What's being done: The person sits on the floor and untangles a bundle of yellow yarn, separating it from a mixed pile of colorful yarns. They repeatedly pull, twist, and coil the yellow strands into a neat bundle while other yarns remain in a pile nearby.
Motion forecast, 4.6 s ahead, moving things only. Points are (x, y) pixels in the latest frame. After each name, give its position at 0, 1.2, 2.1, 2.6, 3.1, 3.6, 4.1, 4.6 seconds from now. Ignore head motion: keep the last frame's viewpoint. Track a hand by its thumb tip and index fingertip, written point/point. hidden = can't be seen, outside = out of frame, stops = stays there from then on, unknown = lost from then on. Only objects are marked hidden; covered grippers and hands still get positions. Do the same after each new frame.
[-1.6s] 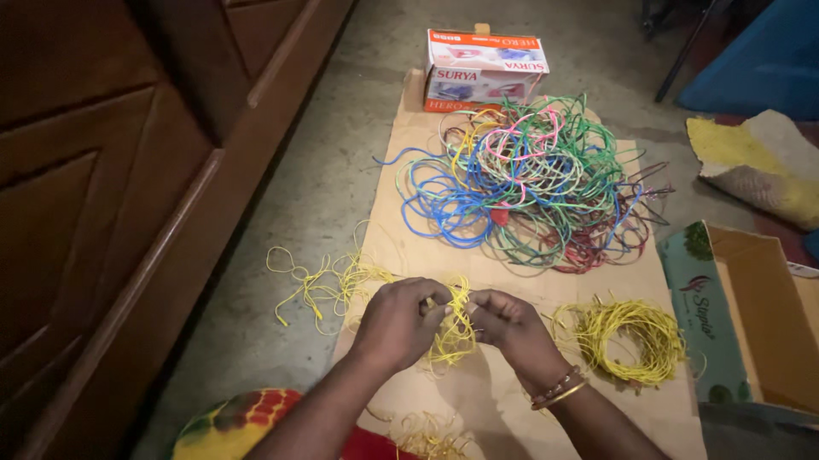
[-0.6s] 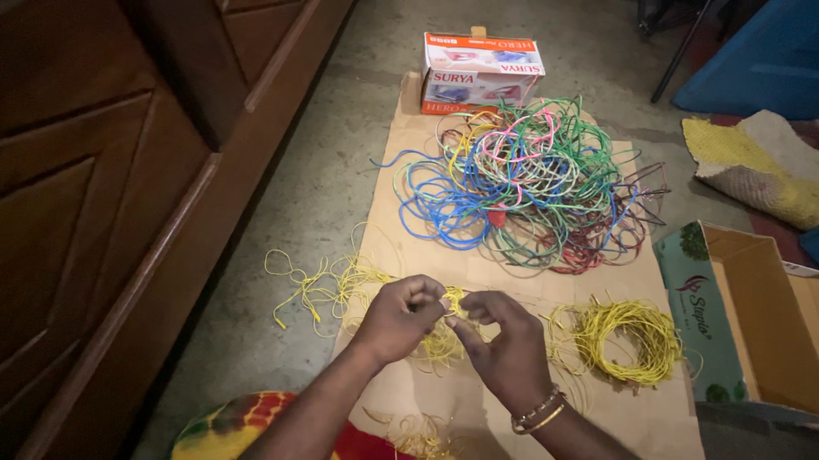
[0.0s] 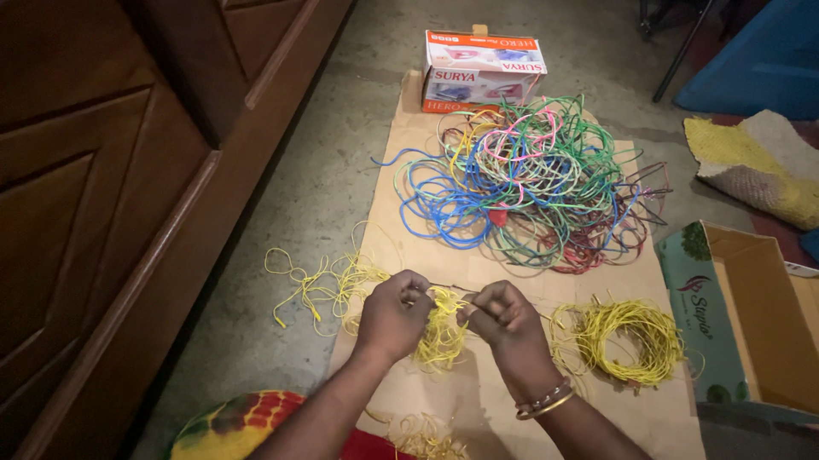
tangled yellow yarn: (439, 326) (433, 321) (437, 312) (417, 317) (377, 299) (365, 303) (360, 294) (396, 295)
left hand: (430, 296)/(425, 292) (423, 283)/(428, 288) (448, 324)/(426, 310) (415, 277)/(404, 279) (347, 240)/(331, 254) (316, 239)/(317, 248) (321, 233)/(320, 238) (385, 250)/(358, 236)
right hand: (468, 312)/(476, 307) (483, 299)/(487, 282) (464, 320)/(451, 306) (481, 310)/(474, 312) (507, 294)/(507, 301) (465, 358)/(474, 327) (570, 295)/(586, 321) (591, 333)/(608, 335)

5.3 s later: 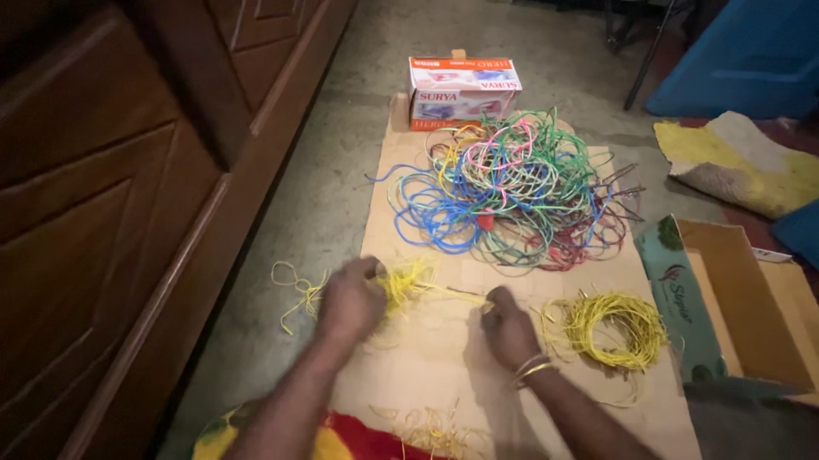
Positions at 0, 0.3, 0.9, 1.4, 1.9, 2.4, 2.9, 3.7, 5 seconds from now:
tangled yellow yarn: (394, 286) (336, 271) (354, 325) (320, 343) (447, 329) (438, 337) (436, 333) (447, 349) (471, 335)
left hand: (372, 284)/(378, 269) (280, 228)/(277, 215) (329, 312)/(330, 258) (402, 328)/(403, 315) (452, 298)/(450, 290) (440, 331)/(427, 315) (412, 322)/(401, 308) (391, 324)/(370, 287) (476, 313)/(468, 313)
right hand: (486, 313)/(490, 301) (517, 301)/(521, 301) (500, 342)/(506, 323) (484, 336)/(493, 302) (451, 325)/(458, 318) (455, 348)/(466, 334) (468, 326)/(480, 321) (518, 305)/(494, 275) (481, 327)/(487, 320)

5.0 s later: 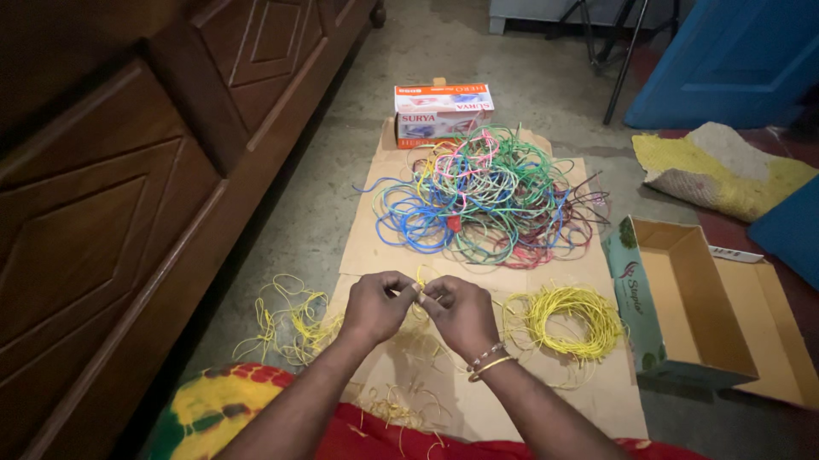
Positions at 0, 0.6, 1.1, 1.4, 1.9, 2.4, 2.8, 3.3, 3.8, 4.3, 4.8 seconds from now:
tangled yellow yarn: (412, 307) (418, 308) (404, 308) (411, 312) (415, 312) (424, 308) (415, 309) (415, 299) (420, 290) (417, 291) (417, 297)
left hand: (415, 287)/(412, 289) (419, 291)/(415, 292) (382, 281)/(379, 285) (409, 285)/(401, 280) (416, 296)/(412, 289) (419, 290)/(416, 294) (411, 283)/(404, 293) (402, 286)/(392, 278) (422, 301)/(413, 292) (397, 294)/(397, 293) (404, 303)/(403, 299)
right hand: (421, 300)/(428, 295) (423, 294)/(428, 289) (421, 302)/(422, 298) (428, 295)/(427, 295) (426, 301)/(430, 300) (438, 281)/(436, 286) (417, 305)/(430, 296) (436, 292)/(435, 290) (434, 291)/(433, 291) (448, 289)/(448, 285) (462, 285)/(465, 280)

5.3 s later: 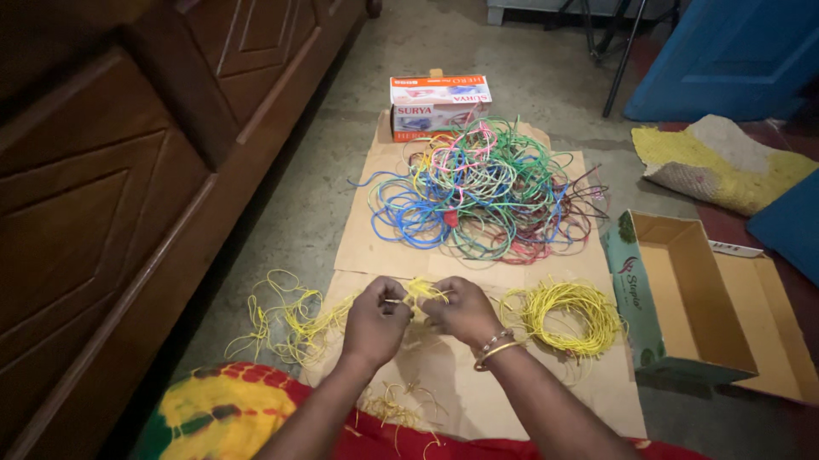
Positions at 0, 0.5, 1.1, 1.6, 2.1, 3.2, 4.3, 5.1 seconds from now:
tangled yellow yarn: (416, 296) (419, 299) (406, 288) (407, 283) (409, 295) (417, 313) (416, 317) (415, 309)
left hand: (408, 305)/(402, 300) (418, 313)/(406, 314) (395, 287)/(386, 289) (395, 284)/(388, 280) (395, 291)/(389, 289) (415, 302)/(412, 291) (407, 291)/(402, 291) (407, 287)/(403, 290)
right hand: (420, 302)/(429, 295) (447, 280)/(442, 275) (452, 270)/(442, 303) (444, 275)/(449, 282) (442, 292)/(446, 291) (427, 299)/(433, 289) (428, 310)/(423, 303) (442, 302)/(441, 258)

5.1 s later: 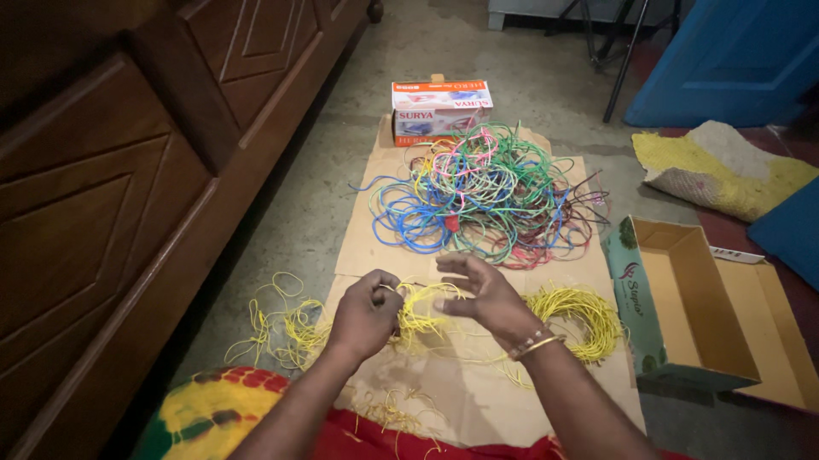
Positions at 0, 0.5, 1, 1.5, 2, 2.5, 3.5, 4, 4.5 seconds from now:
tangled yellow yarn: (412, 313) (416, 299) (420, 298) (421, 298) (352, 332) (362, 315) (318, 317) (330, 321) (343, 299)
left hand: (404, 291)/(400, 294) (404, 290)/(398, 290) (410, 316)/(401, 313) (395, 332)/(388, 331) (297, 269)/(290, 267) (391, 325)/(348, 256) (299, 286)/(285, 253) (279, 323)/(291, 281) (280, 312)/(297, 272)
right hand: (440, 306)/(438, 262) (411, 326)/(413, 324) (429, 313)/(424, 316) (452, 302)/(452, 301) (435, 300)/(436, 306) (441, 295)/(440, 301) (458, 332)/(463, 317) (499, 311)/(510, 320) (531, 280)/(541, 284)

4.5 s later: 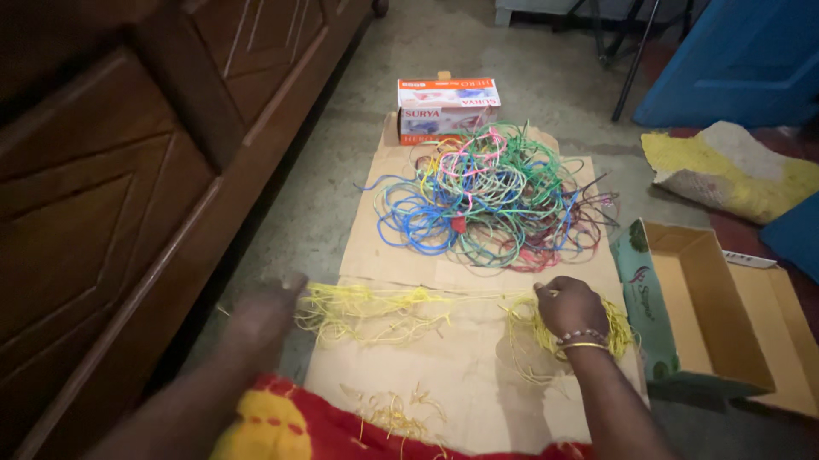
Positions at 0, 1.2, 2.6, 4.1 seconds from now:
tangled yellow yarn: (346, 307) (300, 306) (280, 279) (284, 296)
left hand: (282, 321)/(299, 280) (253, 295)/(251, 287) (351, 293)/(367, 272) (422, 330)/(436, 312)
right hand: (536, 288)/(547, 291) (530, 304)/(538, 305) (448, 330)/(458, 328) (461, 341)/(460, 335)

